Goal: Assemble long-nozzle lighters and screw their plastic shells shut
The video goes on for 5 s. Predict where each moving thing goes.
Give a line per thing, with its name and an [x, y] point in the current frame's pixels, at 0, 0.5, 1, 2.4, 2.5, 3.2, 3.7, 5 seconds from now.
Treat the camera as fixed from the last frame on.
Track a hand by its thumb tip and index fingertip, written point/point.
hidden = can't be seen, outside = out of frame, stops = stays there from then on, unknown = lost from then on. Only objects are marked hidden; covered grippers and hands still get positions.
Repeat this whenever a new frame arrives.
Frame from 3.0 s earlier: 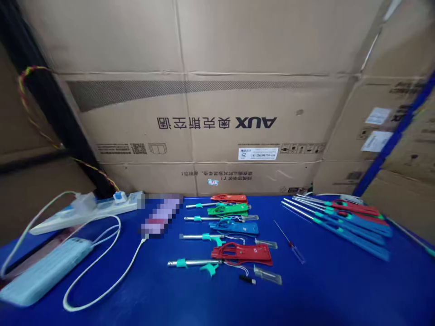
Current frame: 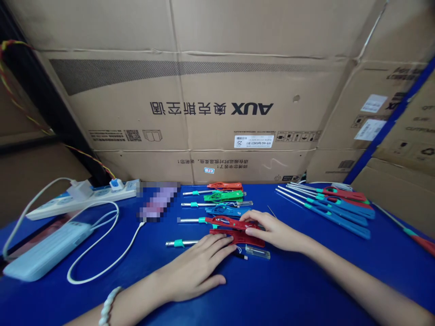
red lighter shell half (cover): [232, 224] [232, 225] [231, 233] [240, 238] stops
red lighter shell half (base): [243, 238] [242, 241] [243, 252] [240, 249] stops
clear lighter gas tank: [258, 253] [258, 253] [258, 253] [268, 269] [274, 257] [270, 231] [256, 248] [245, 259]
left hand: [226, 282]/[238, 248] [225, 284]/[238, 253] [229, 304]/[241, 272] [243, 228]/[245, 232] [249, 232]/[250, 235] [250, 222]/[251, 228] [238, 245]/[232, 242] [243, 257]/[233, 252]
right hand: [245, 230]/[240, 226] [245, 231]/[239, 225] [242, 240]/[239, 231] [276, 276]/[272, 267] [280, 266]/[278, 257] [272, 240]/[276, 236] [246, 256]/[251, 250] [246, 264]/[241, 261]

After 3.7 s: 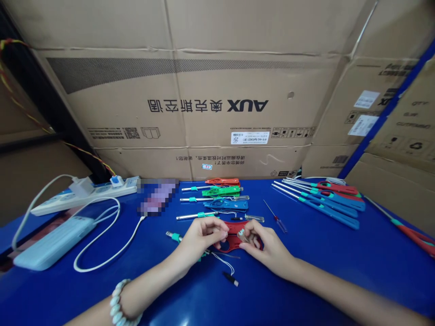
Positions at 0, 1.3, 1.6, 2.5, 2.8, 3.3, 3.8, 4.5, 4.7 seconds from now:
clear lighter gas tank: [248, 236] [235, 245] [235, 245] [236, 242] [236, 242] [236, 245] [236, 246] [247, 232] [249, 223]
left hand: [232, 234]/[227, 233] [236, 245]/[229, 241] [237, 243]/[234, 244] [228, 240]/[228, 255] [230, 240]/[227, 256] [231, 244]/[224, 260] [229, 244]/[226, 261] [221, 223]/[222, 230] [215, 224]/[218, 228]
right hand: [240, 245]/[246, 240] [240, 253]/[236, 250] [240, 251]/[237, 251] [241, 249]/[235, 248] [241, 249]/[236, 247] [241, 250]/[237, 250] [241, 251]/[238, 254] [243, 235]/[244, 236] [246, 226]/[247, 230]

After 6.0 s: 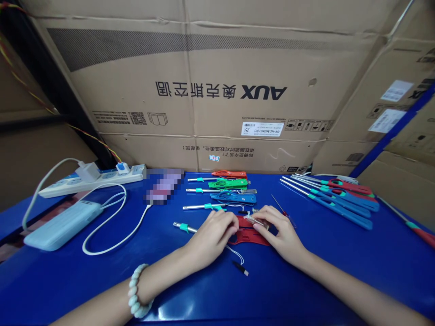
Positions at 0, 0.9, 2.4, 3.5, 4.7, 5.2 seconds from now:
clear lighter gas tank: [258, 222] [252, 230] stops
left hand: [235, 226]/[236, 233] [239, 224]/[237, 235] [237, 228]/[237, 236] [238, 228]/[235, 237] [238, 229]/[236, 239] [227, 222]/[226, 223]
right hand: [256, 223]/[250, 222] [253, 232]/[246, 229] stops

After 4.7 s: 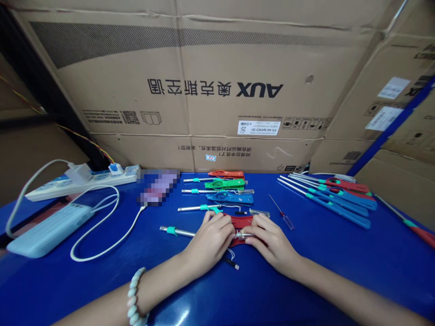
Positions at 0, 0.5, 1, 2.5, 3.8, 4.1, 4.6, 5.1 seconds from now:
metal lighter nozzle with teal collar and wired igniter: [185, 234] [186, 233] [200, 237] [210, 225] [220, 230] [230, 237] [233, 238] [216, 240]
clear lighter gas tank: [247, 235] [248, 234] [248, 233] [255, 224] [259, 225] [263, 231] stops
left hand: [234, 231]/[231, 242] [222, 224]/[222, 225] [196, 238]/[200, 238] [210, 227]/[222, 228] [222, 232]/[229, 231] [232, 240]/[237, 240] [237, 241]/[243, 236] [238, 245]/[245, 242]
right hand: [248, 238]/[242, 236] [248, 234]/[242, 233] [248, 235]/[242, 233] [257, 227]/[249, 224] [260, 225]/[257, 233] [246, 238]/[247, 236] [245, 235]/[250, 241] [243, 245]/[253, 241]

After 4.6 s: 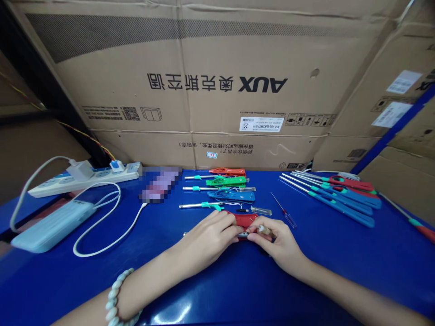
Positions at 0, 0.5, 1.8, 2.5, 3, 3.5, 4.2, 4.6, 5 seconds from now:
metal lighter nozzle with teal collar and wired igniter: [235, 235] [217, 238] [209, 226] [211, 228] [208, 236] [208, 228] [204, 227] [189, 225] [190, 226]
clear lighter gas tank: [265, 232] [266, 231] [254, 225] [257, 222] [256, 231] [255, 229] [254, 229] stops
left hand: [238, 238]/[244, 234] [240, 243]/[246, 239] [207, 225]/[211, 228] [212, 228]/[215, 231] [208, 237]/[211, 238] [208, 228]/[213, 230] [206, 226]/[209, 230] [215, 224]/[211, 229] [214, 224]/[210, 230]
right hand: [247, 233]/[252, 238] [244, 242]/[255, 239] [253, 226]/[250, 227] [256, 223]/[254, 223] [252, 230]/[252, 232] [249, 228]/[248, 228] stops

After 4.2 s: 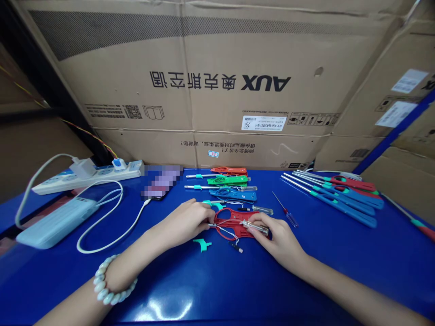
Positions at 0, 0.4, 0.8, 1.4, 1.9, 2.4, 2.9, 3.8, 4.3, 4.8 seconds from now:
metal lighter nozzle with teal collar and wired igniter: [205, 225] [191, 223] stops
left hand: [207, 224]/[211, 228] [217, 223]/[213, 227] [215, 222]/[212, 228] [210, 224]/[212, 226] [219, 221]/[224, 219] [224, 220]/[230, 222] [225, 222]/[226, 226] [223, 225]/[225, 227] [224, 227]/[227, 228] [223, 226]/[229, 229]
right hand: [250, 227]/[249, 227] [251, 225]/[248, 225] [252, 225]/[248, 225] [252, 228]/[248, 230] [252, 229]/[250, 232] [252, 229]/[247, 229] [251, 229]/[240, 230] [253, 229]/[239, 228] [252, 229]/[239, 228] [252, 229]/[241, 221]

